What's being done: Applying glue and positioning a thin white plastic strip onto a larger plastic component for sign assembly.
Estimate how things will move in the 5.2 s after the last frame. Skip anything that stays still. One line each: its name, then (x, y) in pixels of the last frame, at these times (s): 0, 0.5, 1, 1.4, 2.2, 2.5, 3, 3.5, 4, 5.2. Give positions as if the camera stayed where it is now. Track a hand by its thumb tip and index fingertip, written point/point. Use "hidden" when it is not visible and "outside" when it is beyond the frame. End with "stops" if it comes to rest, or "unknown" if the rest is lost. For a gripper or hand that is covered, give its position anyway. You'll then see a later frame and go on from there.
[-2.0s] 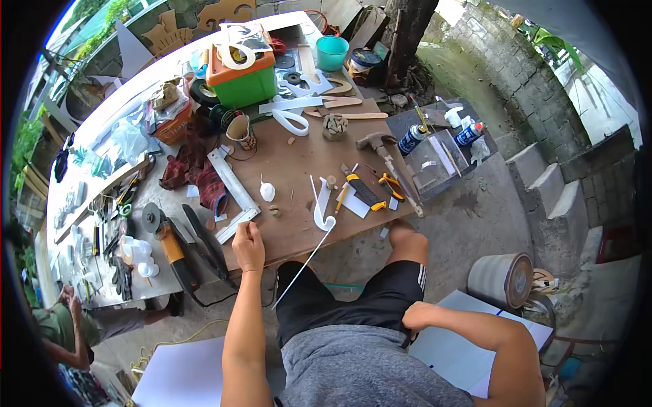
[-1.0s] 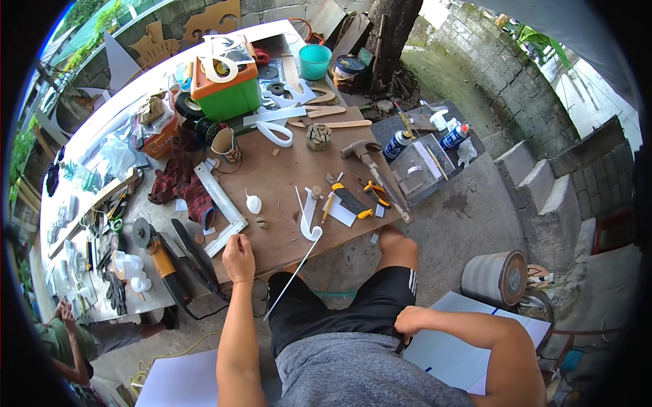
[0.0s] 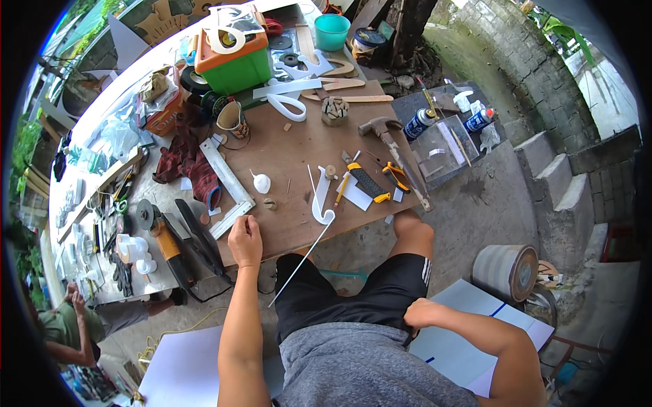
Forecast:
thin metal rod with wooden handle: (452, 134) (452, 134) (452, 134) (452, 134) (452, 134) (452, 134) (452, 134) (452, 134) (455, 136) (386, 184)
left hand: (251, 216)/(250, 221) (250, 222)/(248, 226) (252, 227)/(251, 230) (253, 228)/(253, 231) (257, 223)/(256, 226) (257, 222)/(257, 224) (251, 224)/(251, 226) (250, 225)/(249, 227) (251, 225)/(250, 227) (302, 197)/(304, 172)
right hand: (414, 337)/(417, 324) (416, 339)/(418, 329) (419, 340)/(422, 331) (422, 338)/(424, 330) (421, 337)/(425, 326) (420, 335)/(425, 325) (417, 336)/(420, 327) (457, 143)/(457, 139) (457, 145)/(461, 139) (408, 177)/(404, 177)

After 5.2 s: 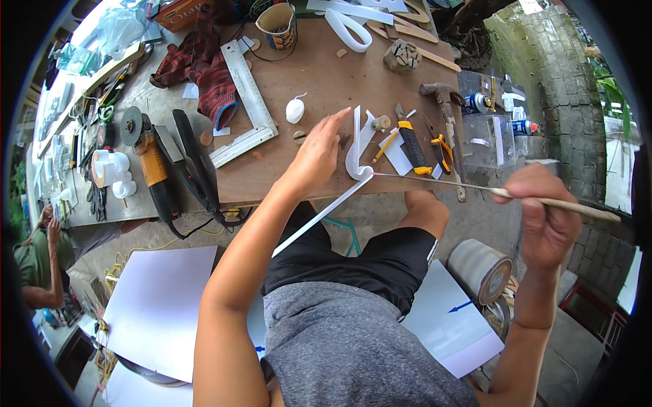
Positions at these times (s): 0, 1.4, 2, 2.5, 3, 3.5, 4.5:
thin metal rod with wooden handle: (495, 191) (413, 178) (413, 178) (409, 181) (412, 181) (425, 179) (433, 178)
left hand: (336, 138)/(348, 109) (364, 125)/(363, 101) (362, 124)/(362, 102) (363, 125)/(364, 103) (364, 124)/(366, 101) (364, 124)/(367, 101) (359, 126)/(361, 102)
right hand: (524, 199)/(511, 191) (410, 187)/(407, 175) (407, 191)/(407, 176) (402, 196)/(401, 179) (403, 195)/(403, 180) (420, 190)/(418, 179) (419, 192)/(421, 175)

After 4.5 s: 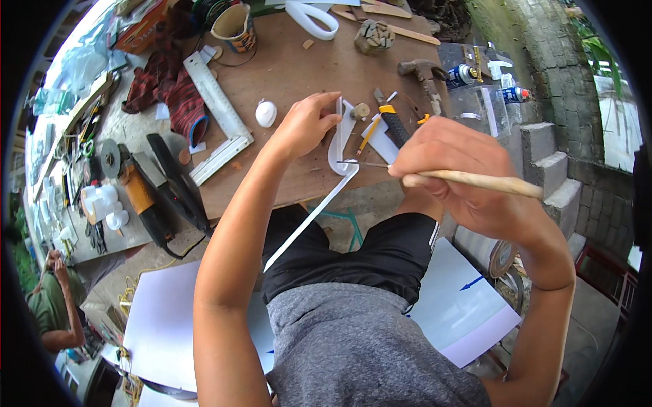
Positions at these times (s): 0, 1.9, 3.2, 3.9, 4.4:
thin metal rod with wooden handle: (416, 172) (393, 191) stops
right hand: (402, 188)/(402, 170) (400, 204)/(385, 184) stops

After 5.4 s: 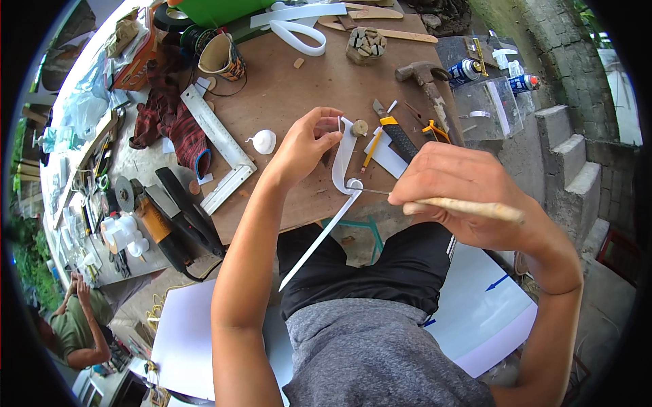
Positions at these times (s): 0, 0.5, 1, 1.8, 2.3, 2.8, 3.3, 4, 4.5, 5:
thin metal rod with wooden handle: (413, 199) (496, 184) (509, 171) (446, 197) (410, 199) (408, 200) (411, 206) (386, 215) (383, 215) (382, 222)
left hand: (339, 135)/(340, 116) (332, 128)/(334, 115) (331, 129)/(332, 115) (345, 136)/(343, 116) (350, 142)/(346, 121) (353, 142)/(348, 118) (353, 142)/(350, 117) (352, 143)/(347, 128) (347, 148)/(341, 135) (346, 148)/(343, 134)
right hand: (414, 213)/(402, 199) (490, 203)/(476, 185) (529, 185)/(513, 171) (436, 210)/(437, 195) (405, 215)/(403, 196) (402, 218)/(396, 199) (407, 223)/(400, 206) (395, 225)/(376, 209) (392, 223)/(380, 208) (393, 229)/(376, 212)

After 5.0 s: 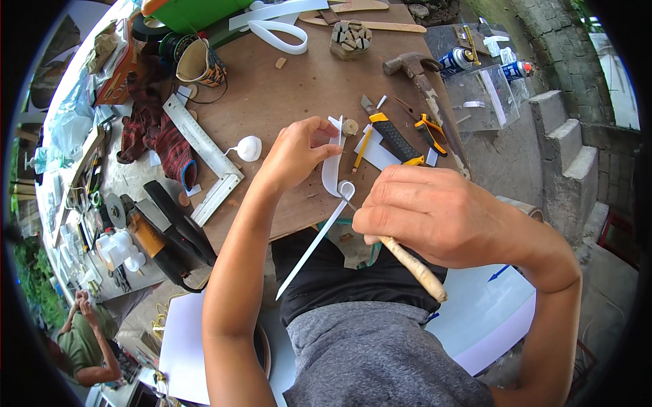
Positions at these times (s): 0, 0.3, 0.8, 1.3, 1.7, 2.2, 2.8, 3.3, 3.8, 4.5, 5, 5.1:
thin metal rod with wooden handle: (375, 232) (388, 218) (552, 167) (533, 168) (526, 157) (525, 153) (527, 152) (529, 151) (535, 152) (539, 154) stops
left hand: (337, 149)/(332, 134) (339, 157)/(335, 132) (335, 171)/(330, 137) (330, 173)/(325, 140) (327, 176)/(320, 142) (329, 179)/(320, 141) (329, 179)/(319, 143) (335, 177)/(323, 144) (310, 189)/(335, 183) stops
right hand: (387, 238)/(367, 222) (397, 233)/(379, 217) (598, 196)/(580, 175) (577, 190)/(558, 176) (567, 175)/(549, 161) (565, 171)/(551, 155) (563, 166)/(551, 156) (565, 165)/(552, 153) (571, 156)/(558, 141) (572, 163)/(559, 153) (574, 168)/(559, 156) (575, 169)/(560, 157)

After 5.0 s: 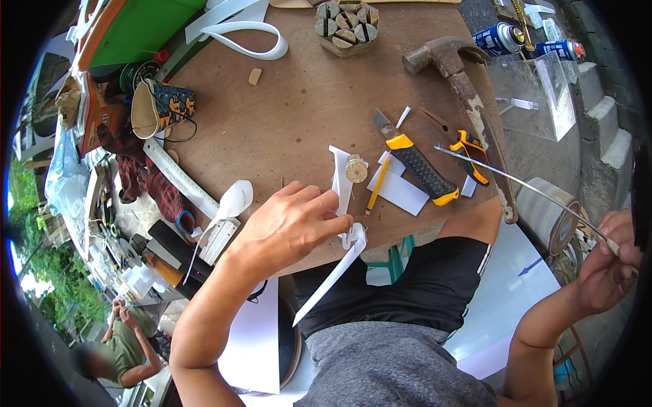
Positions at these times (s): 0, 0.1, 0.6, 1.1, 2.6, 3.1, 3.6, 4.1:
thin metal rod with wooden handle: (597, 232) (597, 232) (599, 233) hidden (540, 76) stops
left hand: (320, 224)/(348, 219) (321, 224)/(350, 219) (319, 224)/(347, 218) (314, 221)/(340, 218) (318, 217)/(338, 211) stops

